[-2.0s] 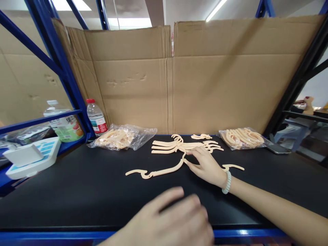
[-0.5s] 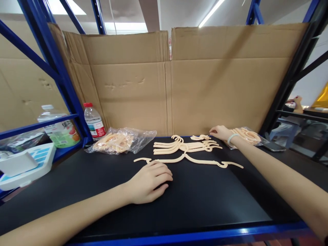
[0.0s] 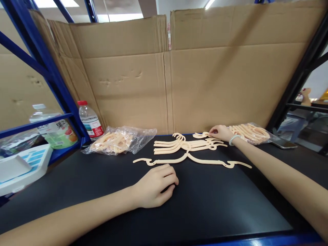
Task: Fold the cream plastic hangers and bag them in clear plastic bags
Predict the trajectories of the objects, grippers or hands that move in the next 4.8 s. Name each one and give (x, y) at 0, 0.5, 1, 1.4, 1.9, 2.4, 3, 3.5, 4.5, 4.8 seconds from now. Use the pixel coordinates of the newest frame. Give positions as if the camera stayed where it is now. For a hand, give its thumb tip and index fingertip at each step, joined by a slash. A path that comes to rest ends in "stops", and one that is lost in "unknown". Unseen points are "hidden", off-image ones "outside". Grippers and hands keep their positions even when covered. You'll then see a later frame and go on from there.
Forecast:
cream plastic hanger: (182, 146) (182, 146) (182, 146) (182, 146) (182, 145) (188, 128) (194, 139) (196, 144) (195, 148) (195, 151)
small cream hanger end piece: (207, 134) (206, 134) (181, 147) (163, 161) (164, 165) (162, 160) (137, 153) (141, 154) stops
left hand: (173, 186)/(179, 188) (177, 187)/(183, 189) (183, 179)/(185, 167) (174, 162)/(173, 171) (172, 169)/(164, 180) (174, 167)/(167, 174) (154, 154)/(153, 153) (156, 158)/(153, 161) (154, 160)/(150, 163) (156, 162)/(148, 166)
right hand: (209, 134)/(210, 136) (209, 135)/(212, 135) (188, 150)/(190, 153) (190, 149)/(191, 153) (196, 149)/(198, 150) (201, 135)/(203, 136) (206, 151)/(205, 149) (206, 153)/(205, 151) (205, 156)/(204, 155) (206, 157)/(204, 155)

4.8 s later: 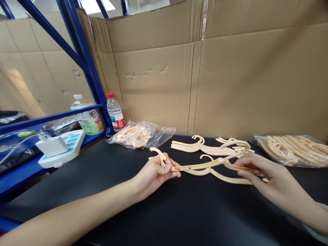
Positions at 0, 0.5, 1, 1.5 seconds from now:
cream plastic hanger: (224, 161) (219, 166) (217, 149) (210, 158)
small cream hanger end piece: (161, 156) (157, 156) (154, 158) (153, 174)
left hand: (177, 166)/(167, 168) (174, 167)/(165, 165) (174, 159)/(164, 161) (197, 231)/(215, 216)
right hand: (239, 171)/(235, 168) (237, 177)/(233, 173) (238, 173)/(232, 166) (230, 179)/(225, 178)

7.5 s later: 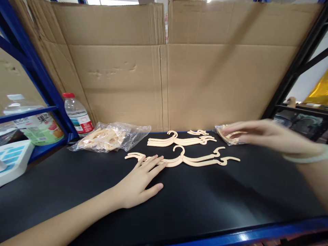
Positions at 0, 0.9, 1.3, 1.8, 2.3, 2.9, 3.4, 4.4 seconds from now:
cream plastic hanger: (175, 141) (175, 141) (175, 141) (175, 141) (175, 141) (175, 141) (174, 142) (198, 144)
small cream hanger end piece: (200, 132) (200, 132) (202, 132) (201, 129) (161, 150) (154, 159) (149, 159) (137, 150)
left hand: (160, 185)/(169, 165) (163, 185)/(170, 162) (161, 188)/(175, 181) (162, 188)/(174, 183) (167, 171)/(169, 164) (163, 162)/(157, 170) (161, 162)/(158, 167) (150, 156)/(149, 159)
right hand: (231, 138)/(222, 132) (210, 138)/(202, 132) (204, 132)/(205, 132) (206, 130)/(205, 132) (170, 156)/(172, 156) (174, 147)/(176, 152) (187, 145)/(189, 145) (207, 155)/(202, 150)

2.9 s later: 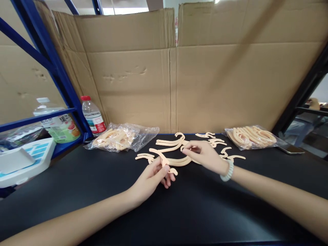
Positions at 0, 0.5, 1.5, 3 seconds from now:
cream plastic hanger: (182, 143) (182, 144) (208, 147) (202, 142)
small cream hanger end piece: (164, 161) (159, 160) (147, 151) (144, 161)
left hand: (172, 164)/(167, 171) (170, 164)/(167, 169) (160, 158)/(158, 160) (162, 162)/(161, 164)
right hand: (183, 150)/(184, 154) (196, 147)/(198, 147) (218, 159)/(212, 153) (216, 162)/(211, 155)

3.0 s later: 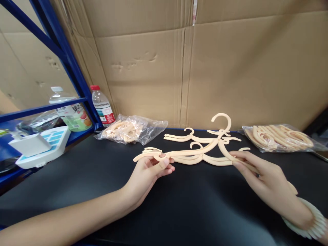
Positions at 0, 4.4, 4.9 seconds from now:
cream plastic hanger: (219, 139) (205, 162) (205, 162)
left hand: (171, 159)/(169, 161) (179, 191)/(193, 188) (179, 193)/(193, 184)
right hand: (235, 164)/(229, 156) (226, 146)/(229, 144) (223, 133)/(226, 133)

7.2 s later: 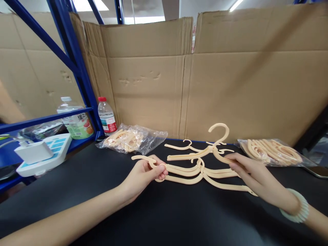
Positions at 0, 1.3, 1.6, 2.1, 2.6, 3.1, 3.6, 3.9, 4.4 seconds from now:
cream plastic hanger: (213, 148) (211, 165) (211, 163) (208, 166) (210, 167) (206, 167) (204, 153) (205, 151) (200, 177)
small cream hanger end piece: (149, 161) (152, 162) (152, 162) (152, 165) (152, 165) (150, 165) (149, 162) (152, 163) (147, 181)
left hand: (168, 166)/(164, 169) (165, 170)/(161, 172) (164, 170)/(160, 171) (166, 171)/(161, 175) (168, 173)/(161, 175) (166, 180)/(157, 176) (165, 166)/(159, 166) (177, 202)/(179, 204) (174, 219)/(195, 210)
right hand: (231, 164)/(224, 160) (233, 176)/(223, 168) (233, 174)/(224, 167) (233, 175)/(223, 167) (234, 175)/(226, 169) (231, 179)/(222, 172) (227, 179)/(221, 172) (226, 174)/(220, 171) (227, 186)/(227, 193)

